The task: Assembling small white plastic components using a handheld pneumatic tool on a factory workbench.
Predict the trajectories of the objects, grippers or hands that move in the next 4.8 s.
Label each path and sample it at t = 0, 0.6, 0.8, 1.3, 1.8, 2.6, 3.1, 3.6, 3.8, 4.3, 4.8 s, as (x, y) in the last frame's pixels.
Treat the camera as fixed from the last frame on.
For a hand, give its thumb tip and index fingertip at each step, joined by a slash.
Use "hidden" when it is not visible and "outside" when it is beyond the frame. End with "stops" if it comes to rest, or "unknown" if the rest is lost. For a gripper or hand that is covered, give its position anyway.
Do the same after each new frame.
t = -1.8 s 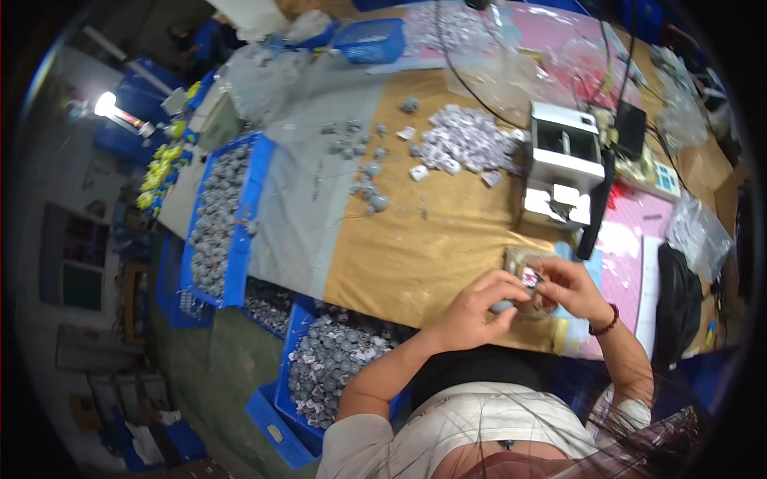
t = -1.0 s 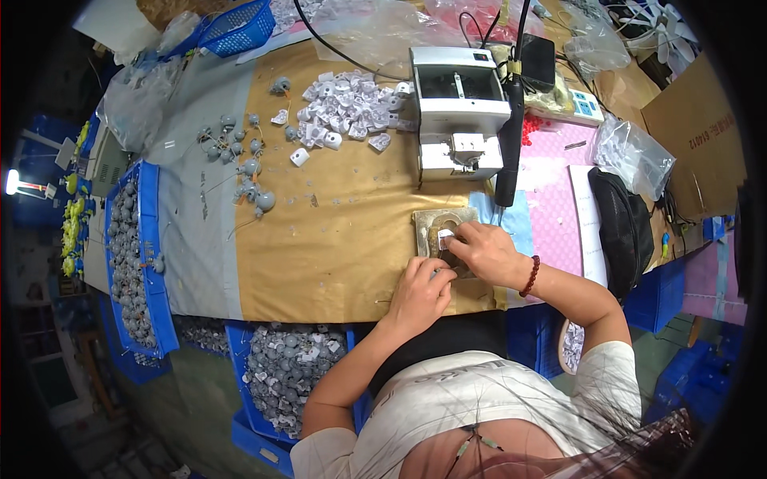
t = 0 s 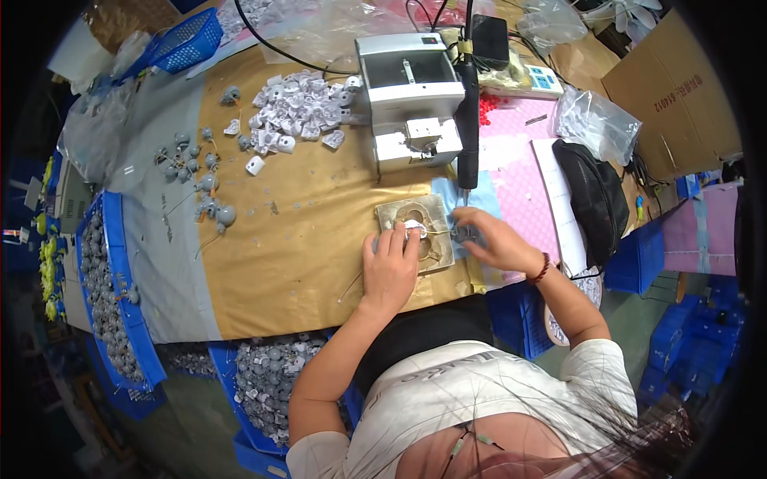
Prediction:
black electric screwdriver: (467, 126) (467, 126) (467, 126) (467, 126) (556, 101) (450, 142) (460, 182) (451, 201) (458, 162) (475, 96) (475, 96)
gray round plastic part with cord: (465, 232) (423, 219) (415, 219) (417, 217) (416, 217) hidden hidden hidden hidden (418, 223) (416, 223)
left hand: (408, 257)/(415, 231) (406, 256)/(411, 238) (405, 255)/(411, 239) (413, 238)/(411, 218) stops
right hand: (471, 238)/(463, 220) (430, 226)/(418, 205) (422, 232)/(411, 206) (444, 188)/(456, 157) (481, 106)/(510, 70) (405, 190)/(415, 135) (410, 217)/(414, 166) (408, 231)/(409, 185) (415, 207)/(420, 160) (456, 186)/(452, 167) (410, 186)/(410, 189)

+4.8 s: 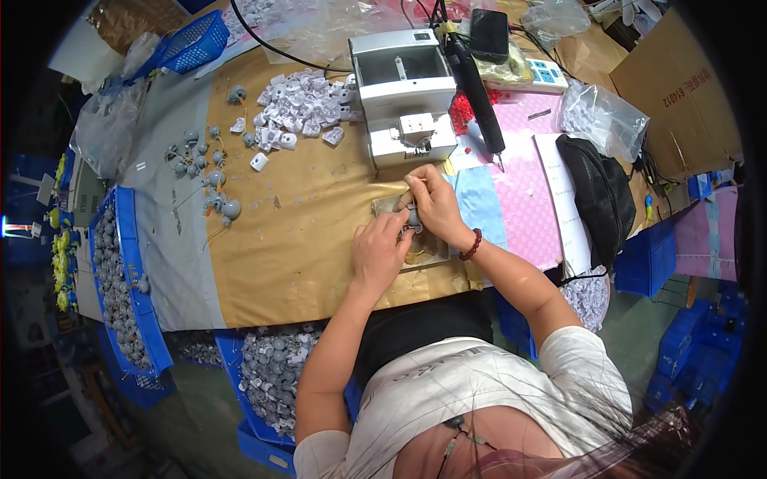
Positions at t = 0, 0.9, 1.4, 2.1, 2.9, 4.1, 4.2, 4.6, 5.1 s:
gray round plastic part with cord: (230, 208) (230, 208) (230, 208) (227, 204) (393, 259) (453, 213) (453, 213) (460, 199) (412, 215)
left hand: (409, 235)/(404, 217) (331, 167)/(325, 151) (403, 240)/(399, 223) (238, 212)/(222, 197) (409, 267)/(390, 241) (407, 253)/(409, 230) (407, 252)/(408, 229) (402, 253)/(410, 227) (401, 250)/(407, 236)
right hand: (406, 181)/(406, 184) (472, 165)/(464, 155) (447, 197)/(449, 191) (420, 235)/(412, 222) (426, 238)/(418, 230) (459, 208)/(445, 186) (462, 212)/(449, 190) (454, 211)/(454, 191) (411, 227)/(409, 201)

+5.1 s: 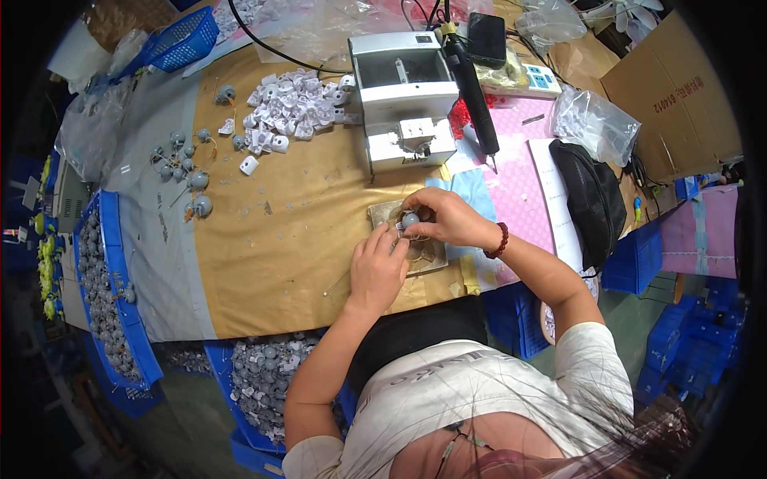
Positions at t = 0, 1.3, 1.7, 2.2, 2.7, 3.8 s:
black electric screwdriver: (472, 96) (491, 54) (411, 77) (437, 156) (443, 220) (475, 99)
left hand: (399, 257)/(405, 242) (408, 239)/(404, 218) stops
right hand: (409, 234)/(406, 206) (420, 100)/(442, 51) (383, 126)/(393, 80) (393, 206)/(397, 149) (395, 243)/(391, 223) (407, 203)/(405, 200)

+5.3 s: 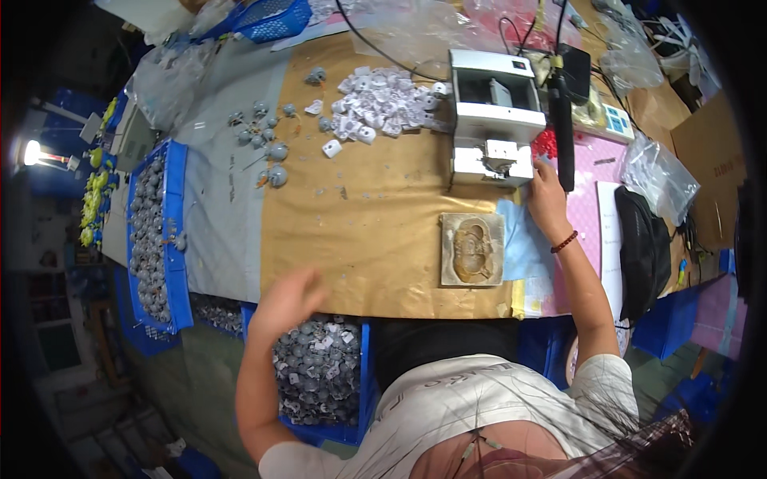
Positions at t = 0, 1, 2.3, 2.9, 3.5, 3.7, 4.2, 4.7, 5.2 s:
small white plastic shell: hidden (482, 253) (471, 242) stops
gray round plastic part with cord: (315, 75) (315, 75) (313, 95) (451, 280) hidden hidden hidden (515, 247) (523, 224)
left hand: (323, 294)/(316, 276) (470, 274)/(483, 263) (310, 93)/(314, 88) (458, 254)/(467, 243) (460, 276)/(465, 267) (457, 276)/(465, 266) (451, 275)/(459, 261) (455, 266)/(466, 244) (454, 268)/(466, 247)
right hand: (531, 185)/(528, 166) (509, 222)/(508, 220) (484, 249)/(485, 235) (482, 247)/(472, 235) (481, 262)/(475, 251) (481, 262)/(475, 249) (479, 268)/(475, 253) (522, 246)/(516, 217) (512, 236)/(512, 218)

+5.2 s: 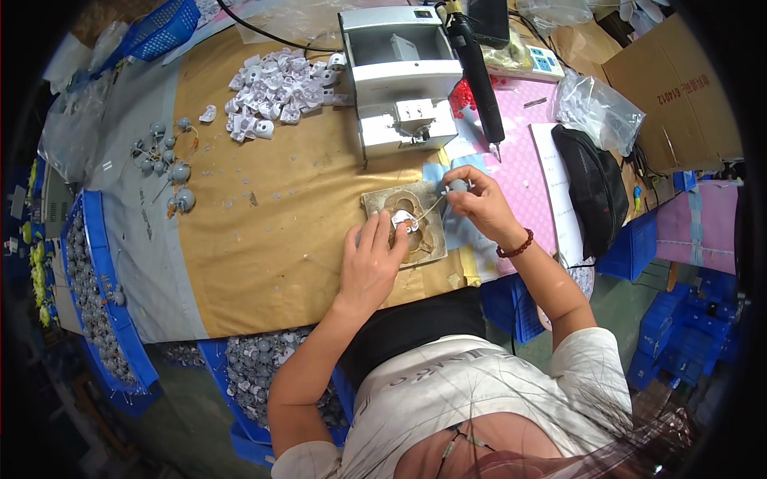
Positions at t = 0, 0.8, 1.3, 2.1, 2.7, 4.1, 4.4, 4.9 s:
black electric screwdriver: (478, 80) (478, 80) (478, 80) (473, 68) (502, 34) (462, 155) (472, 197) (460, 177)
gray round plastic part with cord: (457, 187) (406, 209) (414, 209) (405, 207) (408, 213) hidden hidden hidden
left hand: (390, 251)/(398, 226) (395, 239)/(397, 228) (399, 240)/(399, 233) (403, 228)/(403, 205) (405, 230)/(402, 207) (403, 230)/(396, 217) stops
right hand: (447, 202)/(442, 183) (410, 222)/(412, 200) (419, 221)/(413, 208) (470, 92)/(485, 65) (420, 67)/(440, 21) (400, 203)/(410, 127) (402, 225)/(405, 169) (403, 218)/(406, 172)

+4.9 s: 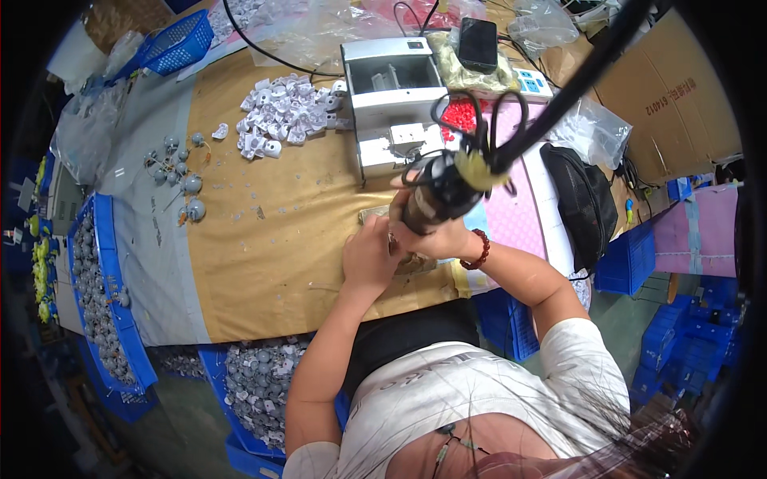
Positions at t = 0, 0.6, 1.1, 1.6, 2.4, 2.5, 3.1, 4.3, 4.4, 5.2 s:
black electric screwdriver: (441, 192) (473, 101) stops
gray round plastic part with cord: hidden (398, 229) (401, 228) (294, 344) hidden hidden hidden hidden hidden hidden
small white plastic shell: hidden hidden hidden hidden (277, 169) (280, 174) (400, 239) (388, 236) (388, 236) (395, 234)
gray round plastic part with cord: (195, 210) (195, 210) (195, 210) (195, 210) (195, 210) (195, 210) (195, 210) (294, 261) (315, 272) (379, 261)
left hand: (399, 244)/(389, 227) (394, 249)/(390, 228) (395, 249)/(392, 227) (295, 352)/(292, 331) (285, 169)/(273, 161) (288, 176)/(276, 167) (399, 258)/(399, 246) (280, 255)/(293, 240) (308, 270)/(324, 258) (392, 264)/(376, 246)
right hand: (394, 231)/(396, 189) (440, 184)/(438, 166) (397, 186)/(396, 192) (452, 167)/(451, 160) (454, 164)/(455, 160) (457, 164)/(457, 161) (427, 218)/(432, 213) (388, 234)/(372, 205) (379, 240)/(360, 210) (412, 246)/(401, 239)

